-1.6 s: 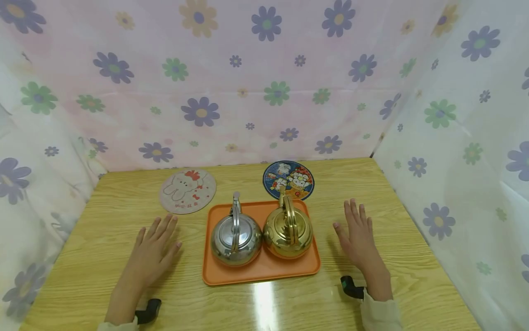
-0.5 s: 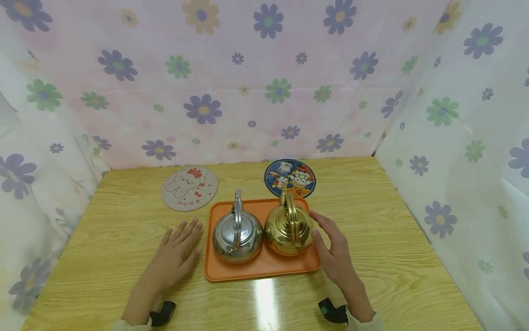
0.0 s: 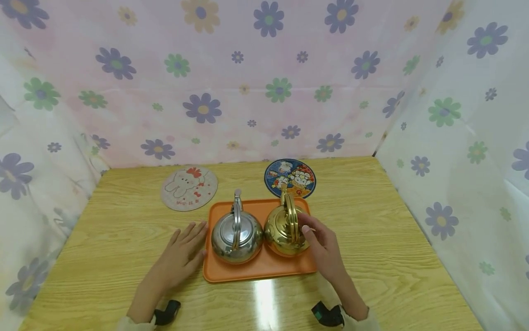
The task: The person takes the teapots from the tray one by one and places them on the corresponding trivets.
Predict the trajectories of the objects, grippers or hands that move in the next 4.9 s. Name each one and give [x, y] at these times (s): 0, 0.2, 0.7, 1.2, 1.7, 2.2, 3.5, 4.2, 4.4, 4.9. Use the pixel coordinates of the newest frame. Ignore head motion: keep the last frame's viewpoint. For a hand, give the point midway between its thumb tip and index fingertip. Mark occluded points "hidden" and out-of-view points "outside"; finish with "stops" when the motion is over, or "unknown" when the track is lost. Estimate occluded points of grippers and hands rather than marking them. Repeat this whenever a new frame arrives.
gold teapot: [288, 229] [288, 229] [287, 229] [287, 229] [287, 229] [287, 229] [286, 227] [288, 223] [287, 221] [286, 217]
right hand: [295, 220] [295, 217] [286, 215] [284, 213] [283, 214] [283, 214] [282, 212] [286, 206] [285, 205] [283, 201]

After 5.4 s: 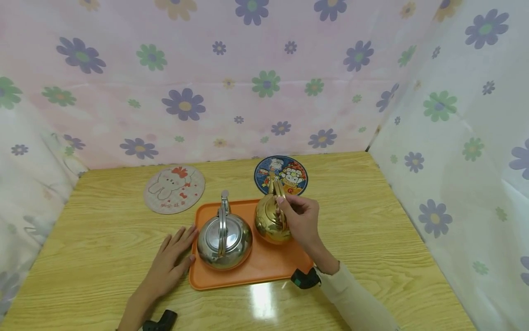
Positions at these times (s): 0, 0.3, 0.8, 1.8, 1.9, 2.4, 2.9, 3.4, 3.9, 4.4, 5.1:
gold teapot: [276, 217] [277, 214] [274, 213] [274, 203] [274, 202] [273, 198] [272, 195] [272, 192] [273, 189] [273, 186] [275, 184]
right hand: [272, 198] [273, 196] [270, 191] [270, 181] [270, 181] [268, 175] [269, 172] [268, 168] [269, 165] [270, 163] [272, 160]

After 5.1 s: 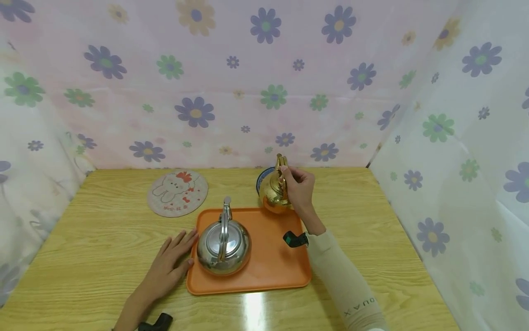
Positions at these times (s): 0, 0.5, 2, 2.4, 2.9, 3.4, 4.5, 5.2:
right hand: [276, 168] [278, 166] [277, 161] [276, 161] [277, 162] [277, 163] [277, 168] [283, 195]

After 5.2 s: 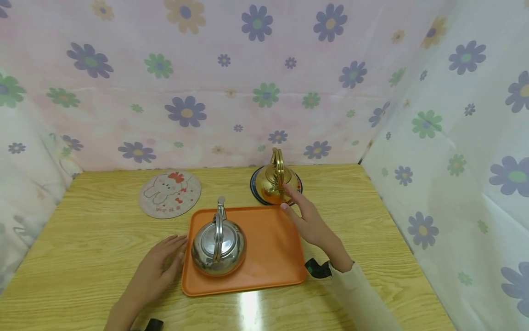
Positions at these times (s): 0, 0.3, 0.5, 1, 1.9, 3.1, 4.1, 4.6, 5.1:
left hand: [181, 246] [179, 241] [183, 238] [197, 233] [205, 227] [217, 228] [213, 230] stops
right hand: [277, 194] [272, 213] [272, 225] [276, 243] [288, 241] stops

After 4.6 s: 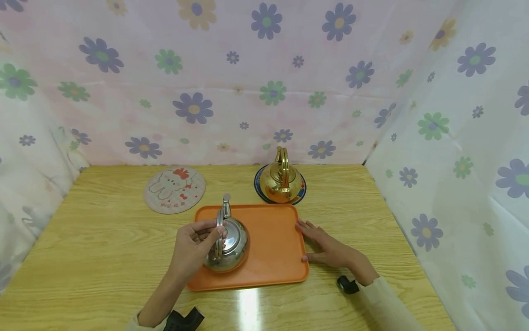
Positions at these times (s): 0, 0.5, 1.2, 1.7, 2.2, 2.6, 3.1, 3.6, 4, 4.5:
silver teapot: [224, 244] [221, 245] [217, 241] [214, 238] [210, 236] [207, 234] [204, 227] [202, 224] [200, 222] [195, 219]
left hand: [218, 227] [216, 227] [211, 222] [205, 218] [201, 215] [198, 211] [192, 202] [190, 199] [186, 197] [181, 195]

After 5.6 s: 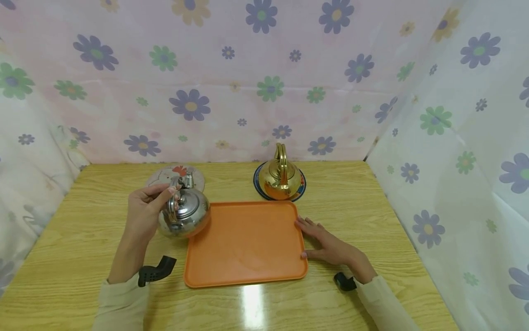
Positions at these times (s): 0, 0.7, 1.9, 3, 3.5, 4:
silver teapot: [184, 211] [181, 208] [175, 199] [174, 191] [174, 187] [173, 183]
left hand: [168, 187] [165, 183] [160, 173] [160, 165] [161, 160] [159, 157]

